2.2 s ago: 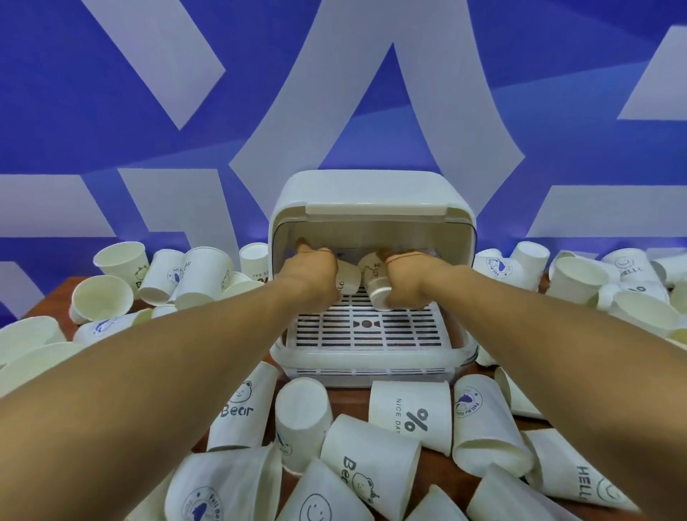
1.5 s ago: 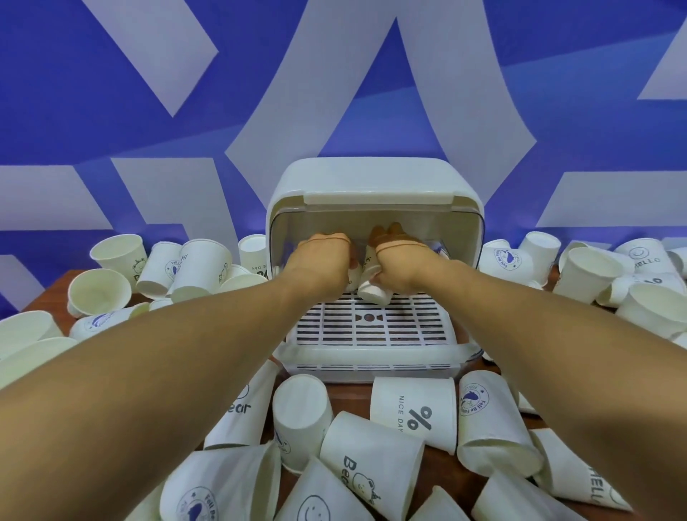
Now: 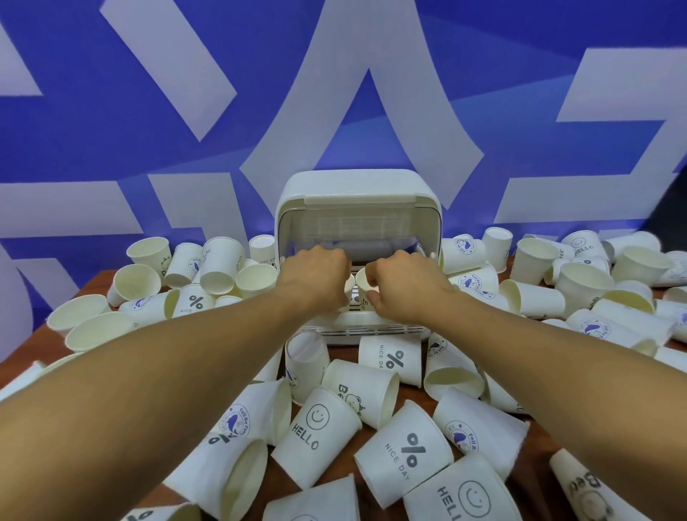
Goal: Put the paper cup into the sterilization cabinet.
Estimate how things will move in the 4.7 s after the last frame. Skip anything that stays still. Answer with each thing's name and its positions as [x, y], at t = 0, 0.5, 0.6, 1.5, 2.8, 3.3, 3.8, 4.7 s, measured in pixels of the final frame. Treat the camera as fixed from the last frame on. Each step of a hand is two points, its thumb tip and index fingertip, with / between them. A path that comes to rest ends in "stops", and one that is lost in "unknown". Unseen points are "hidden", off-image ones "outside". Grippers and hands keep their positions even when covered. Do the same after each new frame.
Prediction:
white printed paper cup: hidden outside outside outside [338, 314] [323, 262] [331, 241] [341, 288]
white paper cup with black lettering: hidden outside outside outside [407, 338] [398, 258] [386, 242] [370, 288]
left hand: [345, 294]/[345, 272] [340, 302]/[334, 272] [346, 320]/[339, 287] outside [313, 355]/[328, 340] [293, 296]/[318, 277] [316, 260]/[332, 245] [331, 297]/[341, 294]
right hand: [363, 289]/[370, 279] [370, 283]/[376, 272] [371, 294]/[377, 280] outside [418, 362]/[423, 362] [408, 262]/[401, 255] [391, 241]/[389, 243] [376, 294]/[377, 303]

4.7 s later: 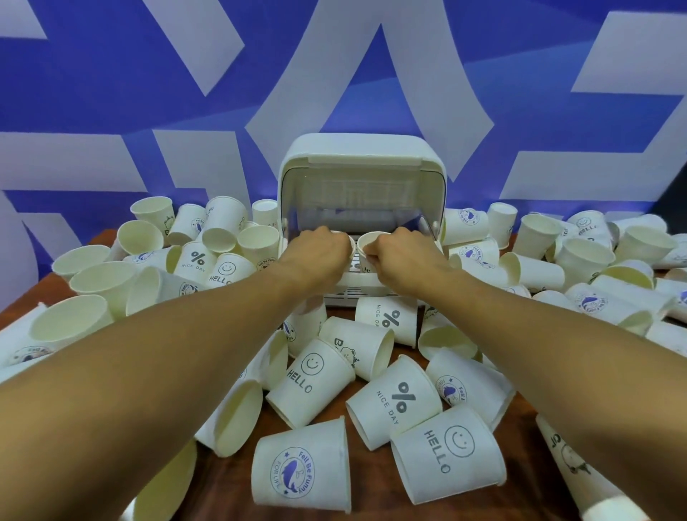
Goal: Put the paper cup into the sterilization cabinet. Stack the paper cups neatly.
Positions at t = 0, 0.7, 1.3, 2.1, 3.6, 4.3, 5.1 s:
white printed paper cup: [341, 249] hidden hidden [303, 323] hidden hidden hidden
white paper cup with round logo: outside outside outside outside [260, 327] [338, 226] [356, 211]
white paper cup with percent sign: [163, 483] [163, 483] [163, 483] [145, 486] [340, 297] [379, 218] [370, 237]
left hand: [332, 258]/[341, 255] [327, 246]/[315, 238] [168, 454]/[153, 437] outside [278, 254]/[285, 245] [356, 200]/[350, 202] [351, 203]/[348, 205]
right hand: [376, 256]/[377, 265] [332, 237]/[325, 217] [169, 383]/[173, 346] [118, 514]/[154, 486] [335, 242]/[315, 221] [382, 196]/[368, 190] [371, 216]/[361, 210]

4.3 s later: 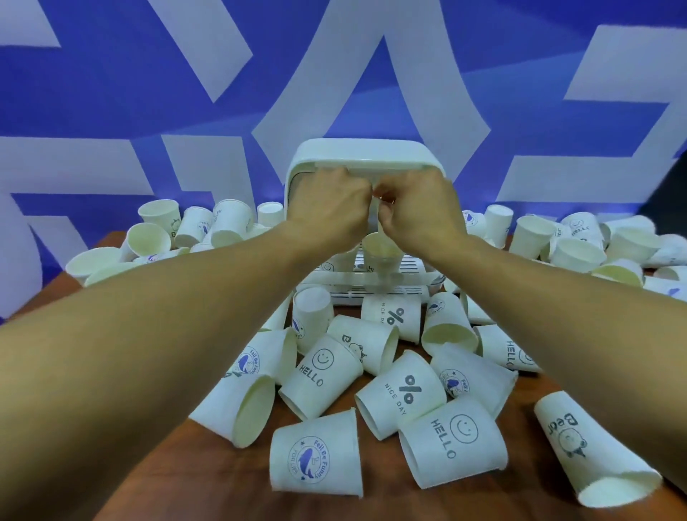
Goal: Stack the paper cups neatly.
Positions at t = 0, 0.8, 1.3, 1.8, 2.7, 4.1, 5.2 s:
white paper cup with round logo: [346, 228] [362, 214] [355, 218] [351, 246] [349, 248] [311, 247] hidden
white paper cup with percent sign: [384, 220] [375, 239] [370, 242] [370, 249] [366, 250] [380, 244] [380, 244]
white paper cup: hidden hidden hidden hidden hidden [93, 342] [187, 238]
white paper cup: hidden hidden hidden hidden hidden [125, 320] [217, 236]
left hand: [362, 203]/[356, 205] [356, 206]/[353, 208] [347, 210]/[343, 214] [347, 234]/[345, 240] [348, 236]/[345, 235] [114, 296]/[91, 286] [164, 240]/[175, 227]
right hand: [387, 199]/[373, 193] [376, 219]/[366, 213] [375, 228]/[363, 224] [373, 235]/[362, 229] [362, 244]/[356, 244] [150, 300]/[143, 291] [229, 209]/[234, 210]

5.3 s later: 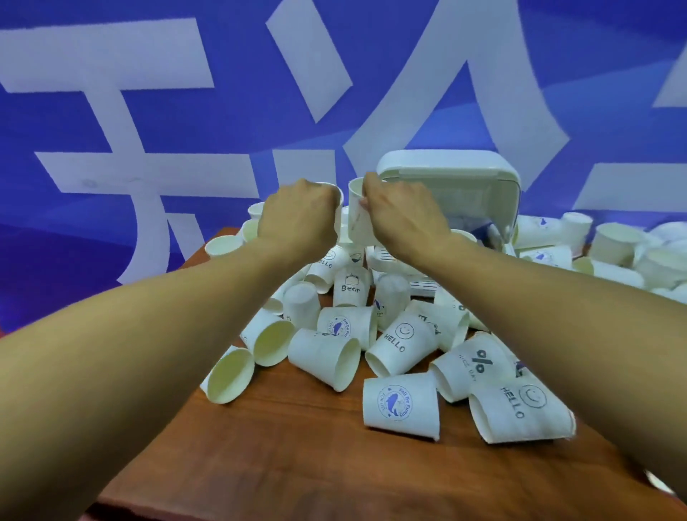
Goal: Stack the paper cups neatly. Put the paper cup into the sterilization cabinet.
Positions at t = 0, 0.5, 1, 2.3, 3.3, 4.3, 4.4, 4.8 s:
white paper cup: [331, 209] [416, 199] [424, 216] [421, 232] stops
white paper cup: [362, 211] [448, 201] [450, 224] [442, 237] [452, 238] stops
paper cup with blue whale logo: [392, 300] [392, 300] [392, 300] [392, 300] [394, 299] [390, 203] [387, 205] [400, 220]
paper cup with Bear print: [440, 322] [440, 322] [440, 322] [440, 322] [436, 325] [448, 274] [450, 273] [463, 242]
left hand: [315, 215]/[324, 212] [411, 201]/[417, 201] [420, 219]/[428, 214] [417, 240]/[414, 221] [400, 300]/[414, 264] [408, 230]/[373, 187] [407, 232]/[373, 174] [414, 222]/[388, 201]
right hand: [373, 194]/[372, 192] [451, 195]/[458, 194] [453, 222]/[455, 216] [434, 241]/[434, 226] [440, 301]/[455, 287] [475, 240]/[478, 232] [477, 233]/[479, 226] [478, 219]/[483, 209]

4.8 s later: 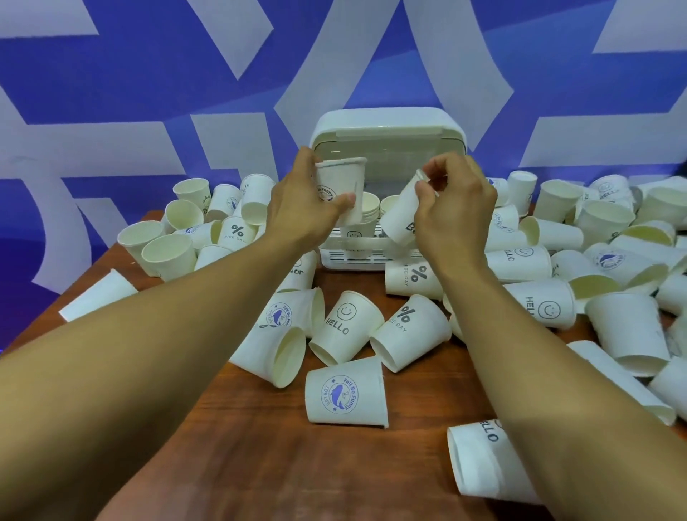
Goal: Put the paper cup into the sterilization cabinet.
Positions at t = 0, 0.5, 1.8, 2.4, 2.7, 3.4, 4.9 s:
paper cup with blue whale logo: [340, 190] [346, 174] [360, 202] [358, 204] [357, 204] [357, 204] hidden
paper cup with Bear print: [407, 211] [409, 171] [388, 208] [400, 204] stops
paper cup with blue whale logo: [346, 393] [346, 393] [346, 393] [346, 393] [346, 393] [342, 410] [352, 173]
paper cup with HELLO smiley: [492, 460] [492, 460] [492, 460] [492, 460] [492, 460] [476, 419] [410, 176]
left hand: [353, 191]/[322, 168] [349, 179]/[344, 179] [370, 213]/[363, 211] [391, 227]/[394, 205] [414, 324]/[411, 318] [367, 409]/[377, 388] [355, 168]/[357, 166]
right hand: [422, 183]/[426, 172] [418, 178]/[418, 154] [390, 209]/[380, 203] [402, 160]/[393, 156] [434, 242]/[433, 241] [463, 391]/[489, 356] [413, 185]/[408, 169]

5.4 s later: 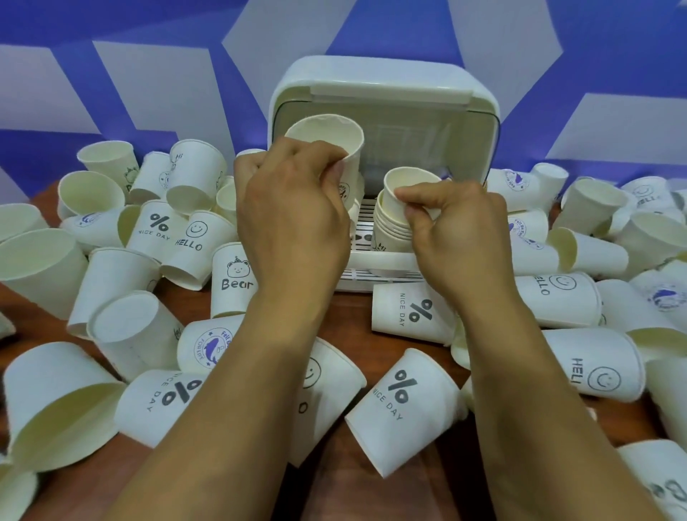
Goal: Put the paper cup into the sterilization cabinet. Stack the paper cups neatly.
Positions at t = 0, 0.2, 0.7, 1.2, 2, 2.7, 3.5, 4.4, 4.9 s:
paper cup with blue whale logo: hidden hidden hidden hidden hidden [351, 187] [353, 200] [345, 205] [345, 205]
paper cup with blue whale logo: [331, 159] [324, 159] [366, 157] [397, 144] [416, 154] [415, 140] [404, 205] [412, 208] [412, 208]
left hand: [329, 152]/[336, 144] [320, 149]/[328, 140] [372, 143]/[376, 140] [344, 134]/[354, 136] [362, 204]/[357, 193] [341, 199]/[343, 189] [349, 205]/[350, 205] [422, 320]/[429, 270] [444, 424]/[430, 399]
right hand: [412, 203]/[398, 186] [406, 217]/[390, 197] [391, 199]/[424, 125] [424, 168]/[428, 158] [433, 177]/[439, 164] [436, 157]/[437, 146] [403, 212]/[390, 203] [435, 181]/[437, 172] [460, 315]/[461, 296]

